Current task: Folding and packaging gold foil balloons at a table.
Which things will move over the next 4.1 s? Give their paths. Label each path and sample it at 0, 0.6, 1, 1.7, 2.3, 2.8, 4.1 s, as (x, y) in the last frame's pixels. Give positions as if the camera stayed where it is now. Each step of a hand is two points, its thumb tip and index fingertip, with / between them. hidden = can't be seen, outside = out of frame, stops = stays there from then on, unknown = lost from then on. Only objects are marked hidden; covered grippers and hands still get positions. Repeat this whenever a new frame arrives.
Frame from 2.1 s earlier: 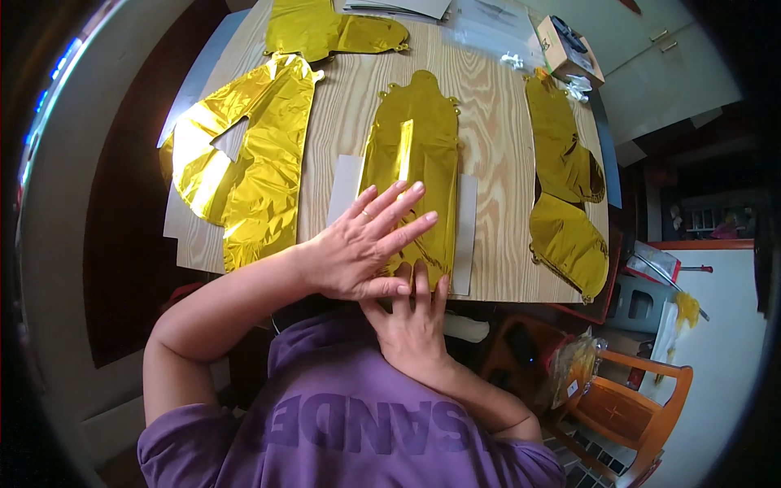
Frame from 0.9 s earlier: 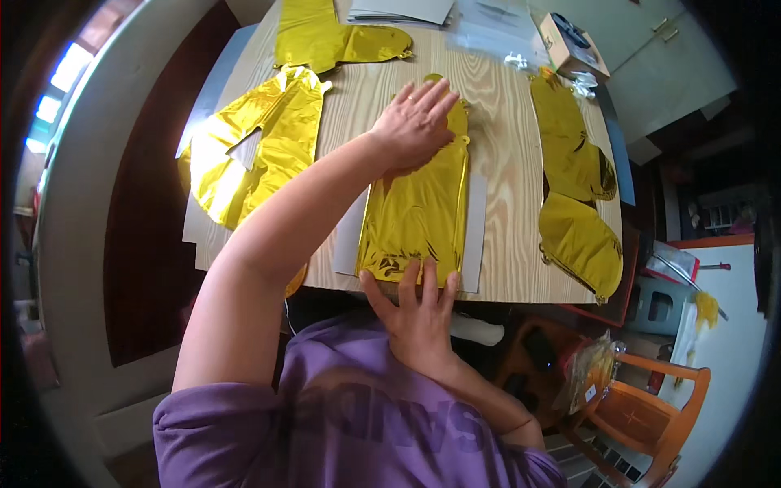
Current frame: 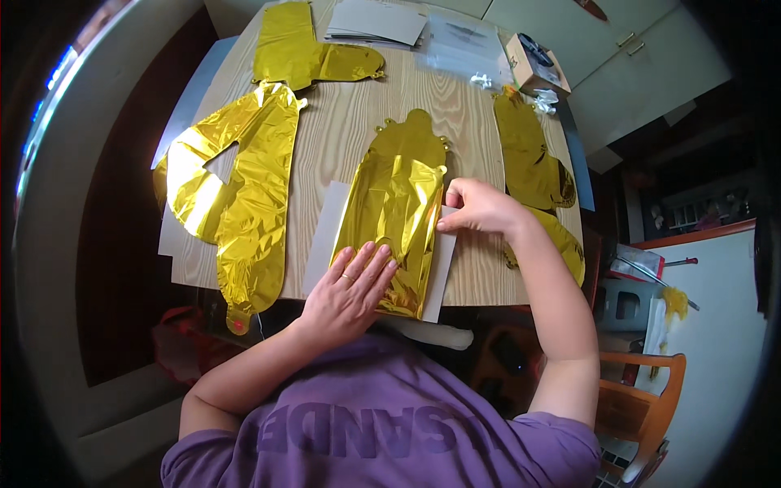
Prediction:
gold foil balloon: (394, 210) (377, 196) (397, 212) (386, 217) (386, 240) (387, 283) (391, 319)
grey cardboard backing card: (381, 249) (467, 220) (399, 269) (393, 273) (390, 285) (384, 325) (382, 365)
left hand: (376, 308)/(392, 262) (358, 288)/(368, 246) (410, 330)/(408, 259) (371, 314)/(368, 254) (341, 340)/(321, 297) (341, 338)/(341, 325) (344, 348)/(329, 271)
right hand: (438, 228)/(448, 215) (510, 189)/(510, 187) (466, 223)/(478, 193) (416, 298)/(426, 252) (443, 317)/(438, 306) (433, 355)/(441, 322) (434, 348)/(460, 289)

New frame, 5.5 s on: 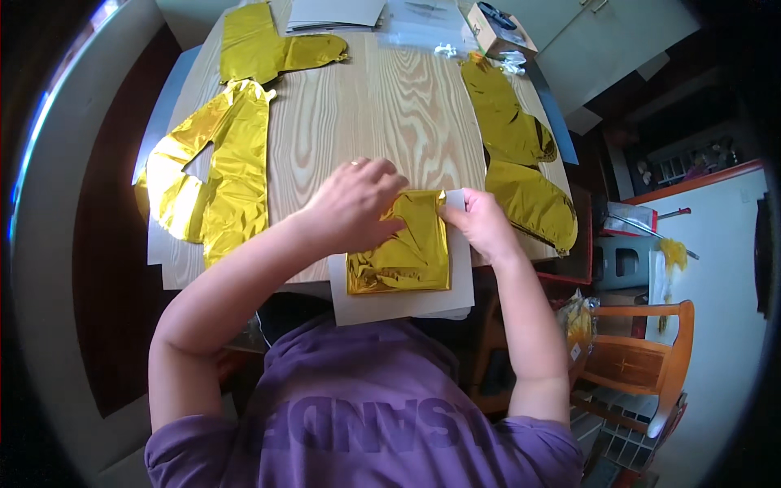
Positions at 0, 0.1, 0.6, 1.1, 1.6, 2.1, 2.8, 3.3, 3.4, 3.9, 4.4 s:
gold foil balloon: (400, 244) (403, 246) (400, 249) (397, 250) (393, 239) (389, 229) (382, 225) (371, 222) (365, 225) (358, 225) (356, 221)
grey cardboard backing card: (400, 259) (402, 261) (397, 261) (396, 260) (393, 248) (383, 239) (373, 234) (363, 232) stops
left hand: (398, 223)/(402, 184) (403, 228)/(411, 191) (391, 226)/(403, 188) (394, 191)/(383, 198) (386, 188)/(361, 184) (392, 228)/(387, 172) (382, 237)/(384, 177) (377, 242)/(380, 180) (376, 245)/(378, 178) (359, 242)/(341, 172) (376, 244)/(332, 187)
right hand: (438, 207)/(438, 206) (449, 209)/(465, 203) (445, 283)/(445, 281) (454, 283)/(455, 279) (444, 269)/(446, 268) (429, 269)/(447, 256) (415, 290)/(432, 254) (384, 204)/(395, 162) (364, 201)/(384, 160) (359, 223)/(387, 172) (363, 222)/(389, 172)

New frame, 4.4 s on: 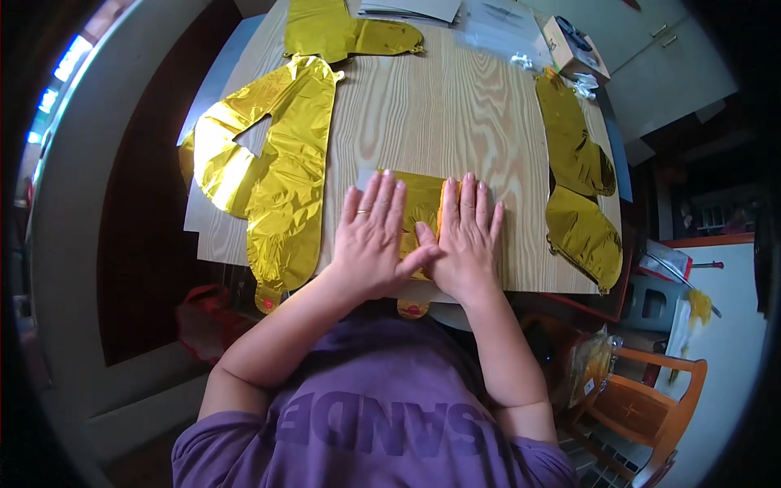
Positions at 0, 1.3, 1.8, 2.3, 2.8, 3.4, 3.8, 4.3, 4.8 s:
gold foil balloon: (415, 223) (418, 228) (416, 228) (416, 223) (420, 220) (427, 208) (424, 220) stops
grey cardboard backing card: (415, 234) (415, 234) (415, 234) (415, 234) (415, 234) (433, 279) (604, 215) (427, 199) (419, 224)
left hand: (431, 251)/(396, 184) (412, 218)/(412, 163) (372, 285)/(397, 236) (374, 271)/(399, 239) (375, 239)/(387, 225) (368, 229)/(384, 208) (378, 236)/(387, 221) (379, 245)/(387, 227) (380, 239)/(391, 222)
right hand: (421, 224)/(456, 179) (440, 210)/(468, 168) (459, 311)/(466, 285) (434, 277)/(432, 257) (452, 277)/(453, 257) (500, 326)/(489, 338) (653, 285)/(639, 304) (494, 233)/(500, 251) (497, 202)/(504, 201)

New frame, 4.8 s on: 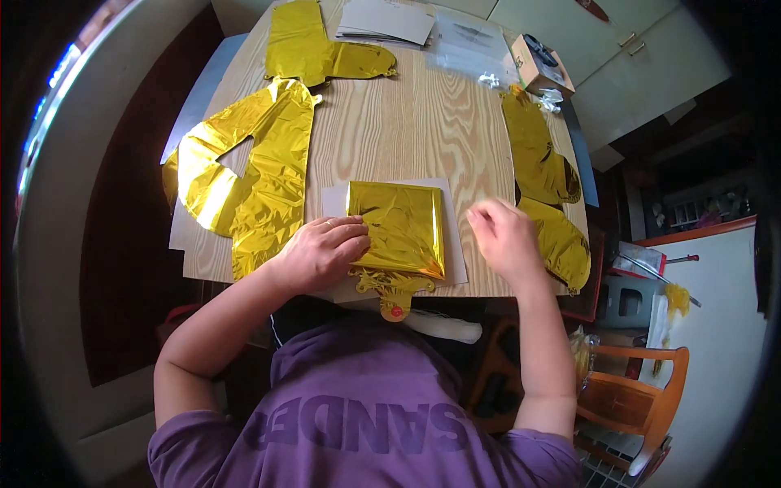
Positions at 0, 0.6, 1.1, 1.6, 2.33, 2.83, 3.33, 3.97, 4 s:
gold foil balloon: (395, 232) (389, 238) (404, 239) (406, 234) (403, 222) (408, 209) (411, 204) (404, 218) (404, 218)
small white ribbon bundle: (487, 79) (487, 79) (487, 79) (487, 79) (464, 291) hidden hidden hidden hidden
left hand: (357, 255)/(367, 239) (347, 239)/(370, 210) (364, 244)/(384, 214) (362, 259)/(383, 240) (361, 251)/(380, 227) (362, 220)/(383, 201) (367, 211)/(388, 196) (370, 240)/(385, 226) (370, 240)/(385, 226)
right hand: (464, 216)/(471, 214) (404, 213)/(391, 188) (427, 219)/(421, 194) (489, 96)/(491, 91) (470, 294)/(470, 290) (416, 305)/(413, 260) (425, 231)/(436, 214) (474, 224)/(471, 205) (467, 222)/(463, 202)

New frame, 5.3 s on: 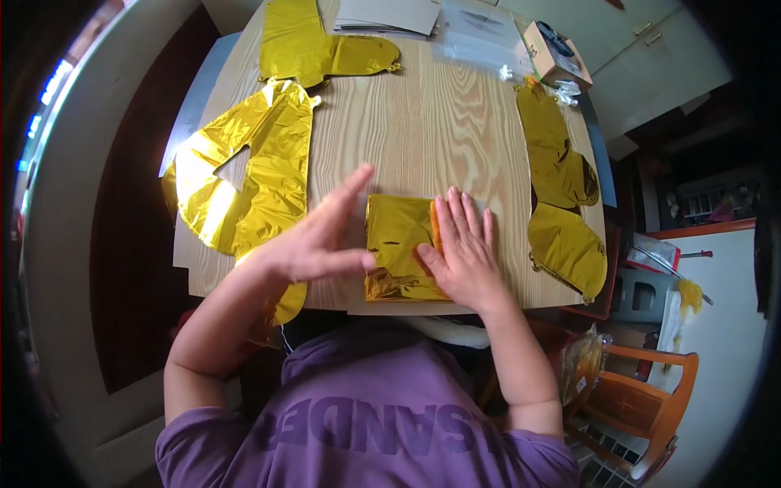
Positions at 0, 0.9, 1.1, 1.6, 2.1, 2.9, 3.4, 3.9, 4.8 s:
gold foil balloon: (410, 248) (424, 255) (430, 250) (431, 245) (430, 245) (410, 291) (420, 301) (469, 350) (433, 311)
grey cardboard backing card: (412, 256) (412, 256) (412, 256) (412, 256) (412, 256) (413, 284) (419, 294) (470, 334) (435, 290)
clear plastic bag with printed warning: hidden (479, 32) (479, 32) (475, 30) (401, 72) (406, 142) (407, 164) (402, 189) (413, 208)
left hand: (372, 265)/(366, 168) (415, 291)/(410, 218) (422, 290)/(414, 219) (411, 276)/(418, 223) (431, 175)/(440, 110) (365, 146)/(366, 143) (379, 190)/(375, 187) (383, 220)/(381, 216) (402, 259)/(405, 248)
right hand: (419, 246)/(444, 195) (487, 58)/(490, 61) (477, 32)/(494, 34) (500, 20)/(503, 26) (435, 84)/(440, 93) (419, 254)/(429, 222) (465, 339)/(449, 320) (500, 359)/(505, 338) (448, 319)/(450, 298)

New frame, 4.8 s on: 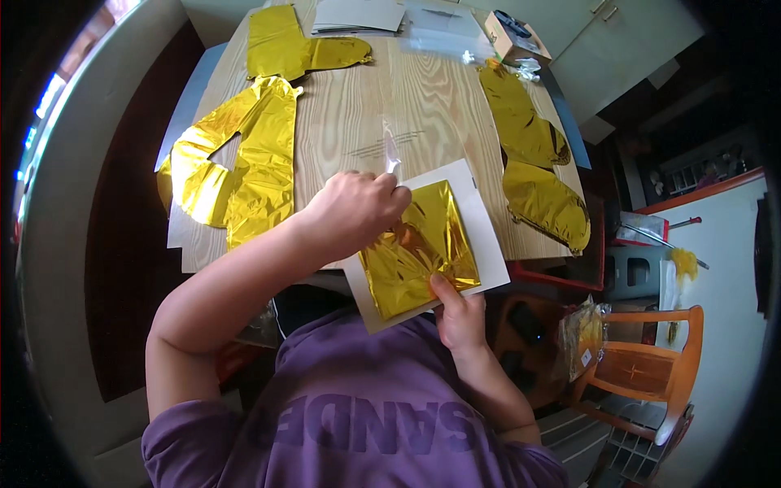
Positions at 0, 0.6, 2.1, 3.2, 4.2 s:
gold foil balloon: (419, 250) (399, 256) (376, 289) (398, 299) (390, 299)
grey cardboard backing card: (421, 248) (404, 253) (381, 286) (399, 298) (391, 297)
clear plastic bag with printed warning: (388, 152) (378, 163) (375, 241) (398, 289) (391, 296)
left hand: (385, 213)/(386, 201) (321, 193)/(298, 160) (332, 303)/(338, 277) (350, 346)/(361, 312) (344, 353)/(328, 292)
right hand: (437, 272)/(437, 255) (425, 281)/(421, 262) (437, 293)/(432, 275) (453, 282)/(439, 269) (442, 354)/(460, 289)

